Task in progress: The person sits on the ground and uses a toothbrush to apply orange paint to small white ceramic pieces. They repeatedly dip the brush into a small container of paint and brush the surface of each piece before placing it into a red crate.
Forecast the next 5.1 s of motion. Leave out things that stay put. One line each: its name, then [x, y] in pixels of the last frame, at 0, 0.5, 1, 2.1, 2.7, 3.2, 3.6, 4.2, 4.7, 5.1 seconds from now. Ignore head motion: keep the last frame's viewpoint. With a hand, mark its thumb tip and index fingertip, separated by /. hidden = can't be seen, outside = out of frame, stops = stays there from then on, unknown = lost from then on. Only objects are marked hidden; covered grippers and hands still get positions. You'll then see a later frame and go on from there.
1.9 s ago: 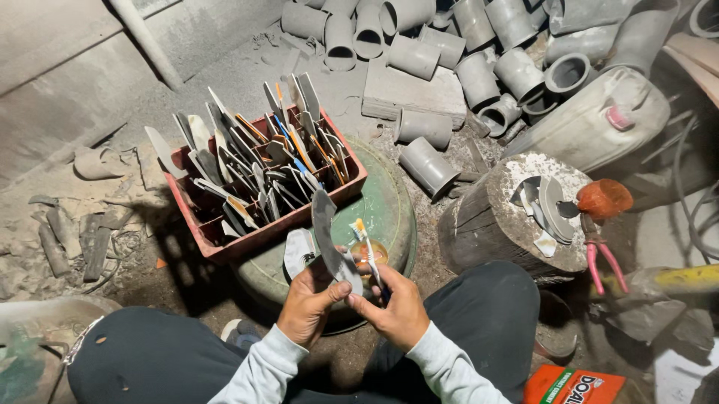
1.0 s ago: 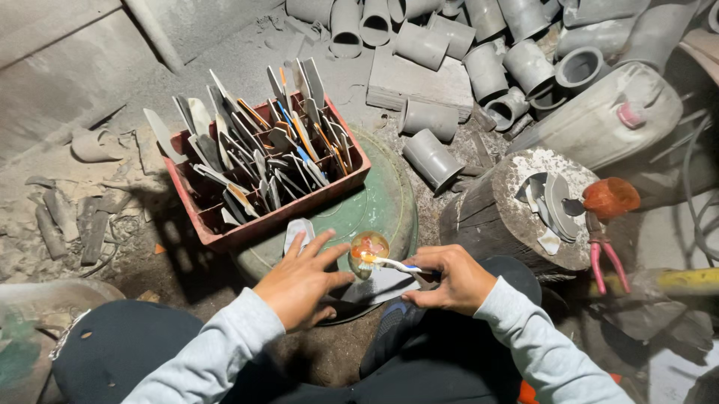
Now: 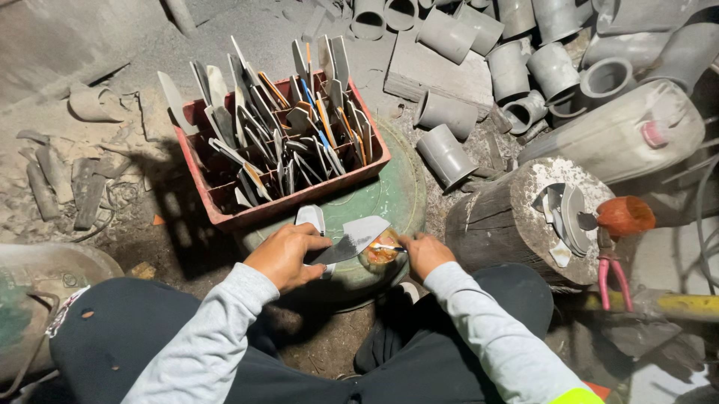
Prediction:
blue and white toothbrush: [395, 248] [422, 267] [413, 244] [395, 250] [395, 250] [392, 265] [413, 247] [396, 267] [412, 242] [443, 223]
dark gray curved flat piece: [346, 244] [345, 238] [353, 241] [360, 246] [364, 245] [362, 238] [363, 241] [363, 238] [366, 249] [260, 150]
left hand: [322, 271]/[327, 243] [319, 266]/[327, 238] [327, 271]/[333, 249] [332, 270]/[338, 249] [338, 269]/[339, 250] [335, 270]/[341, 247] [336, 271]/[341, 248] [340, 269]/[341, 246] [337, 274]/[344, 252] [247, 205]/[237, 172]
right hand: [418, 254]/[398, 236] [452, 273]/[447, 269] [429, 266]/[425, 251] [424, 267]/[417, 247] [416, 269]/[414, 255] [420, 280]/[413, 262] [424, 271]/[419, 253] [423, 283]/[416, 264] [432, 259]/[427, 242] [452, 242]/[453, 233]

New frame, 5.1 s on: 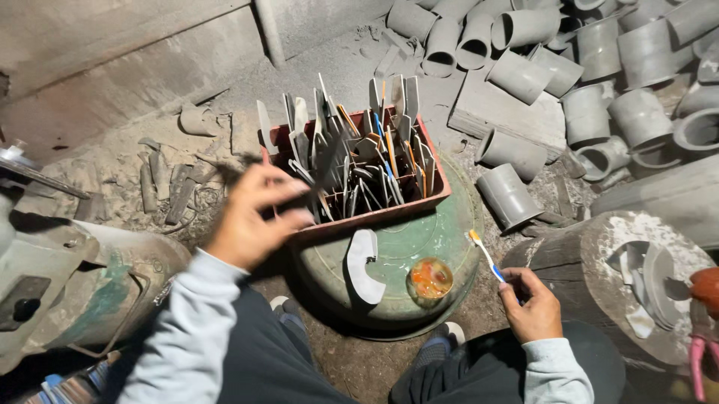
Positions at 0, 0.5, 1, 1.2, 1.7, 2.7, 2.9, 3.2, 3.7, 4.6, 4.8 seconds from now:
blue and white toothbrush: [492, 264] [493, 258] [483, 248] [482, 249] [442, 162] [275, 73] [274, 83] [277, 97] [274, 64] [446, 290] [448, 289]
dark gray curved flat piece: [324, 174] [279, 105] [284, 119] [279, 118] [284, 129] [282, 117] [276, 113] [269, 119] [262, 134] stops
left hand: [305, 221]/[301, 192] [290, 133]/[278, 116] [292, 140]/[278, 129] [290, 141]/[275, 129] [292, 148]/[284, 139] [296, 145]/[288, 138] [289, 136]/[265, 120] [252, 122]/[232, 116] [258, 124]/[241, 118] [356, 271]/[337, 266] [349, 271]/[337, 267]
right hand: [501, 284]/[503, 275] [501, 277]/[502, 267] [489, 263]/[488, 255] [489, 266]/[487, 257] [423, 200]/[426, 174] [283, 114]/[284, 92] [284, 118]/[286, 99] [291, 124]/[285, 94] [276, 89]/[285, 68] [458, 308]/[463, 289] [461, 307]/[458, 283]

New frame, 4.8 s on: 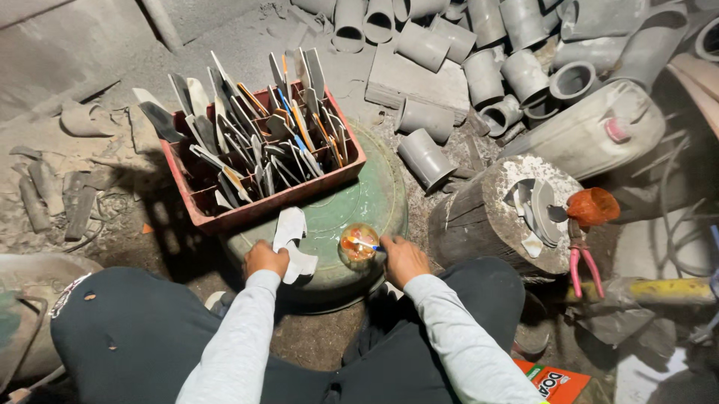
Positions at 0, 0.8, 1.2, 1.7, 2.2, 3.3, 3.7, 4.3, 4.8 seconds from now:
blue and white toothbrush: [374, 247] [380, 243] [388, 263] [388, 279] [364, 238] [376, 237] [364, 248] [368, 243] [396, 213]
white curved flat piece: [286, 232] [292, 233] [286, 227] [284, 221] [309, 224] [311, 220] [310, 219] [314, 219] [322, 221]
left hand: [282, 250]/[270, 249] [280, 220]/[285, 232] [273, 217]/[281, 225] [265, 212]/[277, 220] [287, 217]/[301, 225] [284, 212]/[301, 219] [286, 212]/[300, 221] [291, 216]/[304, 223] [296, 217]/[310, 223]
right hand: [387, 261]/[383, 240] [391, 251]/[393, 235] [400, 274]/[403, 260] [400, 287]/[405, 281] [382, 250]/[379, 238] [392, 253]/[385, 236] [386, 257]/[379, 238] [380, 259]/[378, 243] [408, 234]/[406, 219]

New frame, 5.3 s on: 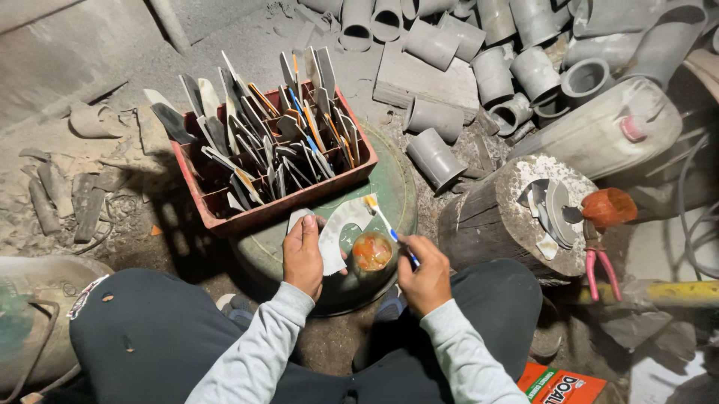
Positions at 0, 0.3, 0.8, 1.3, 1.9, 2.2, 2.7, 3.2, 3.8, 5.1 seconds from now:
blue and white toothbrush: [392, 231] [378, 233] [373, 237] [399, 218] [403, 239] [383, 236] [407, 236] [413, 264] [384, 251] [403, 254]
white curved flat piece: [338, 222] [336, 220] [334, 222] [337, 220] [327, 213] [341, 212] [360, 224] [394, 301] [333, 232] [335, 233]
left hand: [308, 217]/[327, 224] [307, 218]/[325, 223] [307, 214]/[325, 221] [310, 213]/[327, 219] [301, 211]/[316, 217] [330, 222]/[331, 212] [341, 223]/[331, 194] [346, 296]/[373, 278] [322, 276]/[322, 237] [308, 263]/[315, 232]
right hand: [400, 253]/[395, 236] [392, 257]/[387, 239] [388, 258]/[380, 238] [410, 237]/[408, 224] [418, 261]/[414, 247] [361, 276]/[376, 249] [391, 281]/[395, 247] [440, 316]/[412, 279] [408, 264]/[395, 242] [423, 269]/[415, 258]

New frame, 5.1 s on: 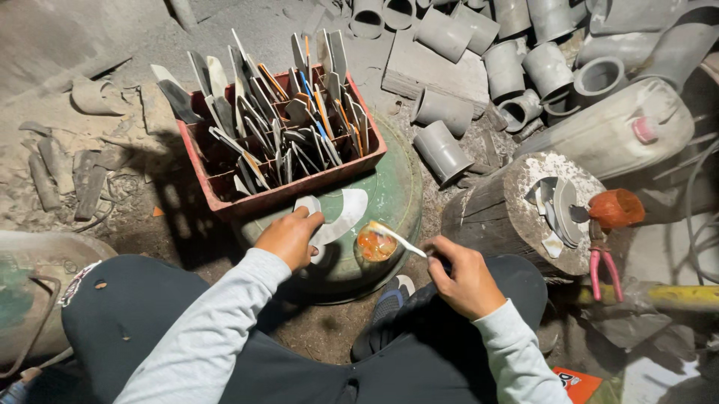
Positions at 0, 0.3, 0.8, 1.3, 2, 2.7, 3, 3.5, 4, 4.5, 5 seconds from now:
blue and white toothbrush: [410, 247] [400, 221] [401, 234] [432, 215] [402, 224] [416, 229] [397, 239] [409, 223] [397, 235] [394, 243] [454, 202]
white curved flat piece: [342, 222] [348, 223] [357, 234] [362, 226] [365, 238] [359, 232] [356, 242] [364, 238] [358, 239] [362, 238] [364, 229]
left hand: [313, 251]/[321, 220] [313, 253]/[325, 224] [316, 258]/[335, 230] [323, 258]/[335, 229] [315, 269]/[338, 235] [322, 263]/[335, 234] [320, 265]/[336, 237] [322, 265]/[337, 238] [322, 265]/[335, 239] [325, 264]/[337, 237] [329, 263]/[338, 231]
right hand: [430, 263]/[422, 252] [411, 250]/[404, 231] [426, 248]/[415, 228] [448, 235]/[443, 218] [426, 242]/[417, 226] [439, 246]/[429, 229] [428, 252]/[417, 234] [428, 244]/[417, 227] [427, 250]/[418, 232] [422, 263]/[413, 242] [469, 222]/[467, 206]

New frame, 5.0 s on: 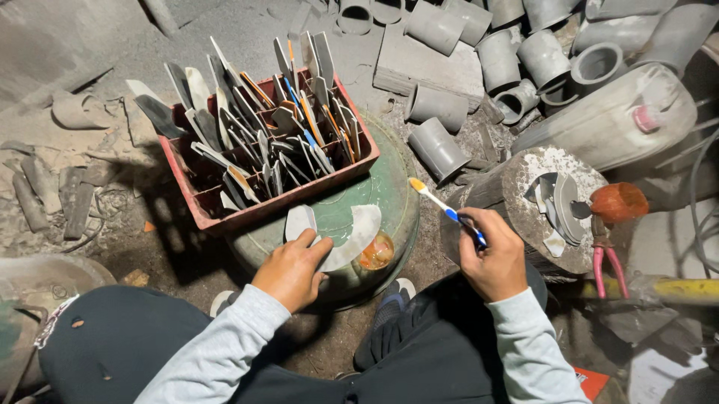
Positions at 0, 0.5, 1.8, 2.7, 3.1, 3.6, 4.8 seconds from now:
blue and white toothbrush: [447, 210] [453, 215] [432, 215] [410, 237] [391, 254] [405, 254] [412, 283]
white curved flat piece: [356, 240] [305, 207] hidden [158, 114] stops
white curved flat piece: [299, 221] [299, 221] [299, 221] [315, 231] [315, 250] [336, 283] [382, 292]
left hand: [321, 278]/[329, 245] [285, 250]/[279, 200] [177, 98]/[180, 77] [310, 251]/[287, 249] [302, 254]/[277, 244] [307, 255]/[308, 252] [346, 273]/[360, 268]
right hand: [464, 230]/[461, 213] [463, 234]/[461, 222] [451, 228]/[442, 222] [426, 249]/[426, 237] [410, 272]/[404, 248] [419, 255]/[419, 250] [436, 288]/[423, 276]

